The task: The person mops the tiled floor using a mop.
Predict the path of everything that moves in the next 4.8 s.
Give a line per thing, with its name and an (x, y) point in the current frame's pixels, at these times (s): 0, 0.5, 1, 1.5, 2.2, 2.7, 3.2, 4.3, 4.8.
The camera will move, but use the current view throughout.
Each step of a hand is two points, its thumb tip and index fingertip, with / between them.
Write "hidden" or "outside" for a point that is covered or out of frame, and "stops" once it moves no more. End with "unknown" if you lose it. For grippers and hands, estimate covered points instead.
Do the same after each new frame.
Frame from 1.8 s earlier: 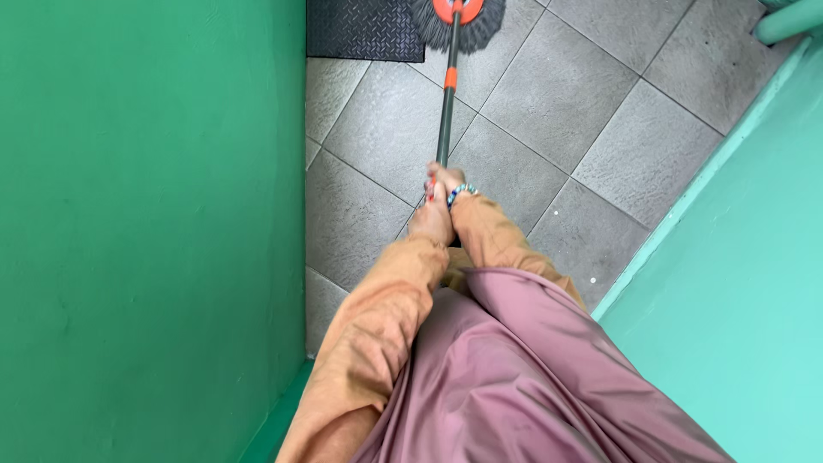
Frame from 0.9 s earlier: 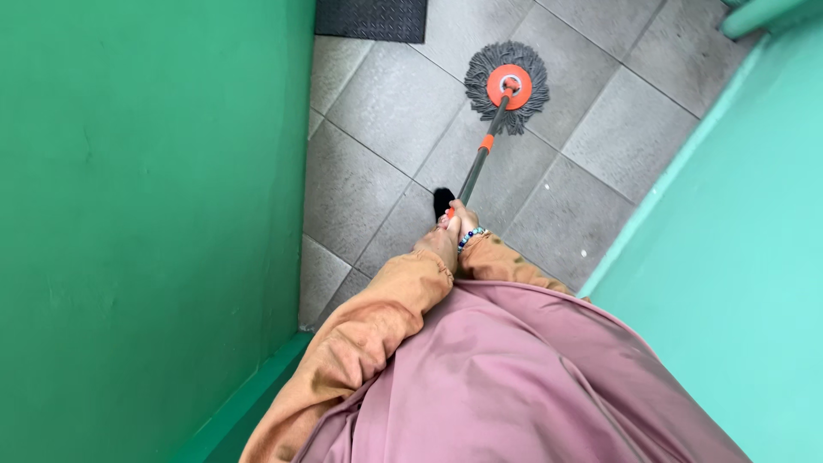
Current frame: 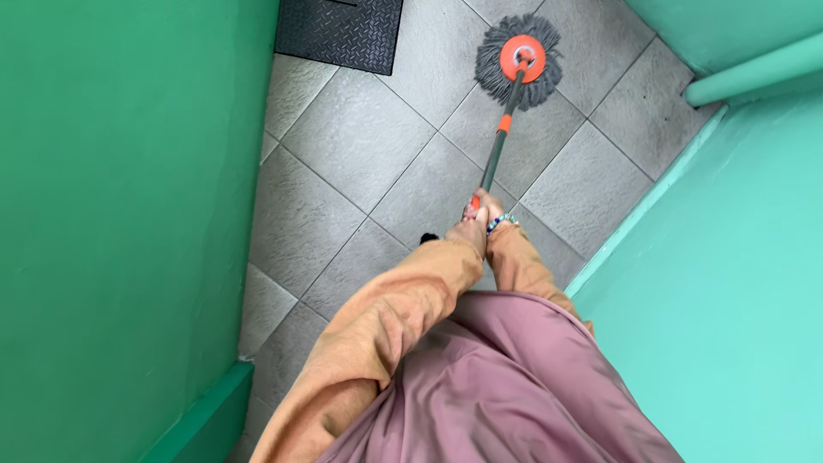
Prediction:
orange and gray spin mop: (505, 123) (522, 107) (472, 232) (484, 237) (605, 141) (569, 240) (555, 326) (680, 203) (589, 267)
left hand: (477, 230)/(477, 219) (485, 226)/(488, 207) (404, 336)/(412, 311) (430, 326)/(435, 311) (554, 243)/(557, 229) (503, 355)/(506, 324) (464, 434)/(484, 392) (614, 302)/(621, 282) (520, 381)/(520, 353)
right hand: (471, 186)/(470, 198) (482, 171)/(478, 184) (424, 267)/(416, 278) (442, 270)/(437, 283) (555, 196)/(550, 209) (502, 280)/(493, 287) (476, 341)/(472, 349) (597, 260)/(599, 265) (510, 320)/(513, 325)

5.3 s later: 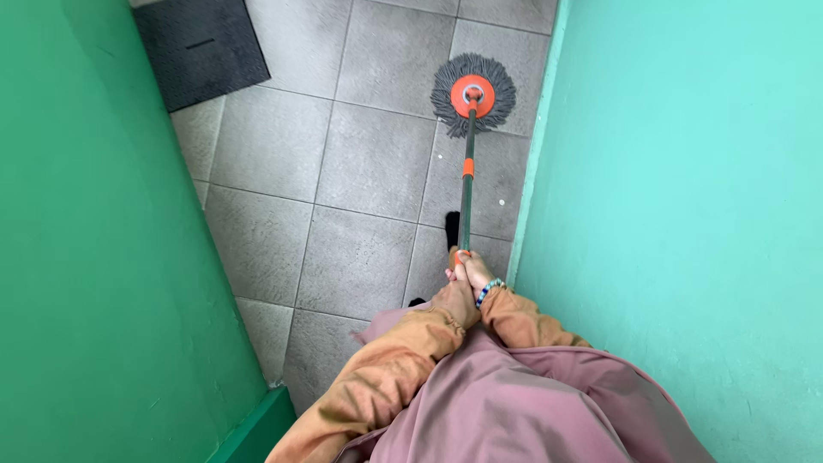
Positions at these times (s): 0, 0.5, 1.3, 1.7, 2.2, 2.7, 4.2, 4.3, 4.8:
orange and gray spin mop: (468, 167) (489, 59) (470, 82) (443, 181) (463, 233) (472, 310) (473, 340) (481, 368) (492, 395)
left hand: (481, 299)/(457, 267) (503, 188)/(477, 178) (458, 208)/(446, 191) (431, 312)/(422, 280) (470, 323)/(471, 309) (500, 372)/(502, 374) (502, 418)/(498, 418) (509, 446)/(503, 443) outside/(502, 462)
right hand: (459, 249)/(456, 253) (478, 149)/(477, 154) (450, 177)/(447, 180) (432, 269)/(427, 271) (479, 333)/(477, 330) (495, 442)/(507, 423) outside outside outside

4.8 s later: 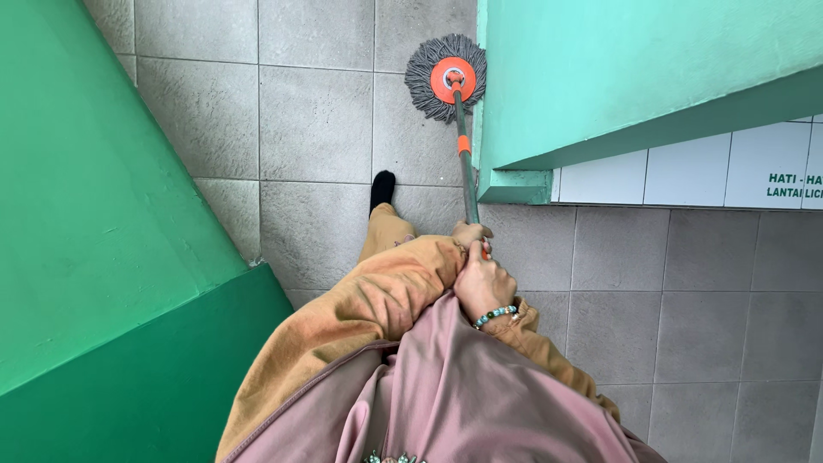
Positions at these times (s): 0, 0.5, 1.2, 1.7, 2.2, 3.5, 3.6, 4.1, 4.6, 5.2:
orange and gray spin mop: (464, 144) (465, 105) outside (474, 17) (475, 135) outside outside (461, 77) (460, 157) (456, 89)
left hand: (493, 234)/(486, 232) (483, 206)/(474, 193) (488, 62)/(480, 57) (493, 128)/(483, 119) (493, 227)/(483, 215) (484, 81)/(470, 73) (484, 87)/(468, 77) (482, 164)/(479, 166) (491, 232)/(489, 234) (482, 187)/(477, 188)
right hand: (469, 266)/(476, 253) (466, 227)/(471, 216) (478, 58)/(480, 43) (488, 136)/(488, 123) (487, 256)/(486, 247) (475, 81)/(473, 74) (475, 90)/(474, 81) (471, 193)/(468, 179) (484, 273)/(483, 262) (471, 210)/(469, 199)

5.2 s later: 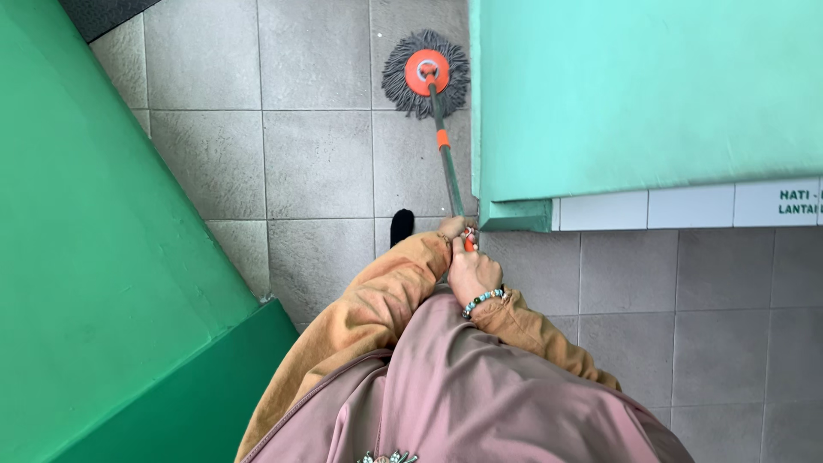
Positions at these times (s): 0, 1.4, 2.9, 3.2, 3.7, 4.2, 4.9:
orange and gray spin mop: (442, 138) (398, 207) (351, 36) (361, 80) (376, 177) (331, 138) (257, 39)
left hand: (475, 225)/(471, 227) (448, 272)/(443, 276) (411, 114)/(412, 117) (427, 153)/(426, 155) (459, 226)/(458, 231) (410, 188)/(410, 196) (349, 101)/(349, 106)
right hand: (460, 258)/(458, 247) (439, 331)/(434, 314) (399, 137)/(396, 129) (416, 183)/(412, 170) (471, 275)/(458, 260) (407, 235)/(398, 222) (333, 126)/(323, 115)

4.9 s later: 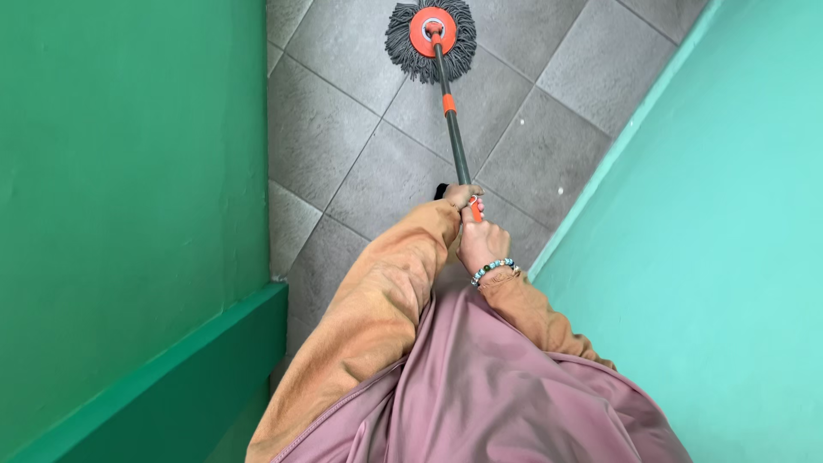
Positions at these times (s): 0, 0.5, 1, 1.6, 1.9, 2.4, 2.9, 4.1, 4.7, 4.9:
orange and gray spin mop: (449, 103) outside (453, 16) (419, 166) (409, 149) (387, 48) outside (329, 141) (288, 44) (279, 28)
left hand: (481, 190)/(478, 193) (487, 74)/(484, 89) (482, 110)/(479, 120) (478, 235)/(481, 246) (464, 222)/(465, 231) (440, 126)/(442, 136) (430, 57)/(433, 68) (397, 207)/(399, 212) (353, 127)/(357, 134) (348, 111)/(352, 117)
right hand: (470, 233)/(467, 218) (486, 103)/(482, 88) (477, 157)/(478, 130) (477, 301)/(475, 284) (456, 279)/(456, 262) (436, 176)/(430, 153) (429, 94)/(426, 77) (380, 267)/(376, 242) (324, 168)/(331, 148) (319, 148)/(321, 127)

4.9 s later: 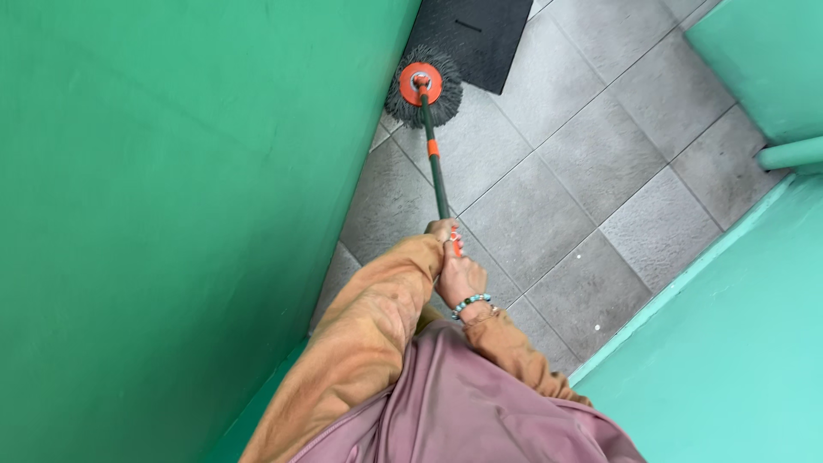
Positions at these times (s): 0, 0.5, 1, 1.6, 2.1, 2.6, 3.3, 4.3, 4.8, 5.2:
orange and gray spin mop: (432, 148) (424, 168) (398, 253) (400, 233) (418, 166) (395, 231) (382, 354) (397, 411) (398, 295) (391, 289)
left hand: (457, 223)/(458, 228) (445, 245)/(447, 251) (434, 321)/(433, 330) (437, 308)/(434, 314) (435, 241)/(432, 246) (416, 300)/(414, 308) (424, 406)/(424, 413) outside (421, 340)/(417, 340) (403, 338)/(402, 349)
right hand: (442, 266)/(449, 247) (428, 295)/(433, 276) (418, 403)/(418, 380) (416, 373)/(417, 351) (414, 285)/(417, 270) (387, 364)/(394, 344) outside outside (397, 411)/(407, 386) (381, 412)/(392, 391)

